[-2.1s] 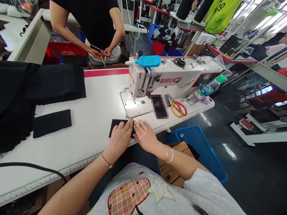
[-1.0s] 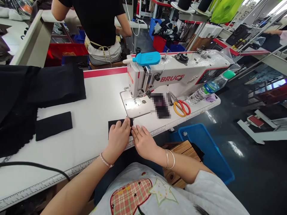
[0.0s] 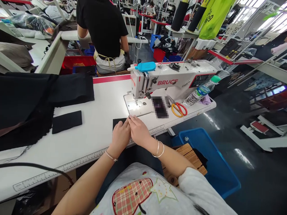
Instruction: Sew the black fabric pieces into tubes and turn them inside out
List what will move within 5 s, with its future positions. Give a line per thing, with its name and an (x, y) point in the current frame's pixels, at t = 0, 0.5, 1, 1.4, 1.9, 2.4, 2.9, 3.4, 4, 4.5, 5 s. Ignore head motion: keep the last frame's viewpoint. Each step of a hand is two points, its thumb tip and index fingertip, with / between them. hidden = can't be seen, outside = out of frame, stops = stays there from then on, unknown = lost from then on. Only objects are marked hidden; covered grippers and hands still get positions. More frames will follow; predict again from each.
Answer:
left hand: (128, 128)/(132, 124) (121, 127)/(123, 120) (121, 128)/(122, 120) (121, 129)/(122, 121) (119, 130)/(120, 121) (117, 129)/(117, 124) (115, 130)/(122, 121) (113, 130)/(116, 122) (113, 132)/(116, 127) (115, 136)/(116, 131) (118, 137)/(122, 132)
right hand: (131, 126)/(128, 118) (123, 128)/(122, 120) stops

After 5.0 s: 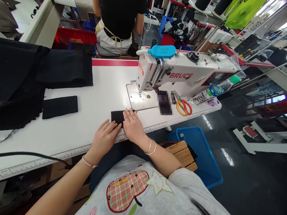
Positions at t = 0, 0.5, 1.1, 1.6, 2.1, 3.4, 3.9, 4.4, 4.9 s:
folded black fabric tube: (123, 119) (123, 117) (123, 116) (115, 122) (115, 124) (87, 126) (74, 126) (54, 122) (52, 101)
left hand: (118, 130)/(122, 125) (121, 129)/(124, 126) (122, 129)/(123, 127) (116, 133)/(117, 131) (111, 125)/(106, 114) (88, 126)/(86, 115) (81, 124)/(75, 112) (46, 120)/(43, 113) (43, 103)/(42, 100)
right hand: (123, 122)/(123, 112) (123, 122)/(123, 112) (124, 122)/(123, 112) (116, 126)/(116, 116) (128, 121)/(131, 116) (96, 123)/(102, 112) (84, 125)/(89, 111) (69, 116)/(74, 105) (69, 99)/(74, 89)

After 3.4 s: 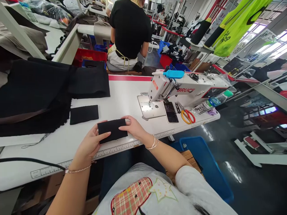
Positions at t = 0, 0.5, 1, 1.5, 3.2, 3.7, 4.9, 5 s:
folded black fabric tube: (113, 130) (102, 131) (90, 127) (84, 109) (89, 112) stops
folded black fabric tube: (84, 114) (84, 114) (84, 114) (84, 114) (89, 115) (90, 115) hidden hidden
left hand: (113, 131)/(107, 121) (106, 129)/(97, 119) (79, 125)/(73, 119) (73, 111)/(71, 109) (88, 121)/(78, 106) (80, 120)/(78, 106) (62, 116)/(71, 109) (62, 116)/(71, 109)
right hand: (118, 129)/(121, 119) (107, 130)/(110, 118) (96, 122)/(99, 113) (93, 108)/(96, 100) (98, 110)/(99, 104) (99, 109)/(97, 104) (100, 88)/(98, 90) (101, 88)/(98, 90)

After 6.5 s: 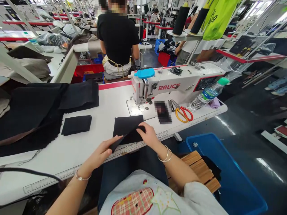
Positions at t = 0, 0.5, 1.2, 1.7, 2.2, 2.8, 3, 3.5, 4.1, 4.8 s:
left hand: (117, 146)/(121, 140) (120, 132)/(116, 135) (114, 131)/(113, 129) (123, 120)/(122, 122) (127, 116)/(127, 119) (129, 116)/(129, 118) stops
right hand: (137, 128)/(136, 127) (136, 130)/(133, 123) (142, 132)/(134, 128) (134, 141)/(129, 138) (132, 138)/(128, 138) stops

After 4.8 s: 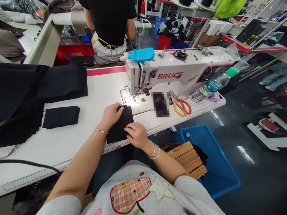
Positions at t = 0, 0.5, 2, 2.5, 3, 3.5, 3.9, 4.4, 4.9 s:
flat black fabric piece: (121, 124) (123, 125) (125, 123) (124, 124) (127, 122) (128, 122) (129, 119) (129, 117) (129, 116)
left hand: (123, 108)/(123, 109) (126, 108)/(124, 111) (125, 107)/(123, 110) (126, 108)/(124, 109) (130, 105)/(132, 107) (133, 111)/(135, 108) (134, 109)/(137, 108) (134, 106)/(136, 108) (134, 106)/(137, 106)
right hand: (127, 133)/(124, 130) (135, 133)/(130, 129) (136, 133)/(130, 129) (135, 132)/(131, 129) (137, 131)/(133, 128) (139, 130)/(135, 127) (141, 127)/(136, 124) (141, 125)/(136, 121) (141, 124)/(135, 120)

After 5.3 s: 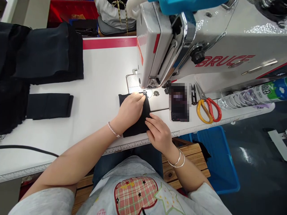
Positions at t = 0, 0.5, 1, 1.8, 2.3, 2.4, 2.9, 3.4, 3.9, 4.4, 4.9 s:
flat black fabric piece: (135, 115) (135, 114) (136, 114) (137, 114) (138, 112) (138, 111) (138, 111) (137, 110) (137, 114) (136, 108) (135, 100)
left hand: (143, 102)/(146, 103) (142, 101)/(146, 100) (143, 118)/(148, 116) (145, 131)/(150, 127) (142, 125)/(150, 117) (139, 124)/(149, 115) (144, 126)/(154, 116) (149, 125)/(154, 116) (152, 124)/(155, 115) (149, 120)/(153, 111) (146, 111)/(151, 103)
right hand: (150, 129)/(143, 123) (150, 128)/(143, 122) (153, 133)/(150, 131) (153, 137)/(150, 132) (153, 137)/(150, 132) (152, 136)/(150, 131) (152, 136)/(150, 133) (152, 137)/(150, 132) (154, 137)/(152, 133) (151, 133)/(149, 129) (147, 125)/(148, 119)

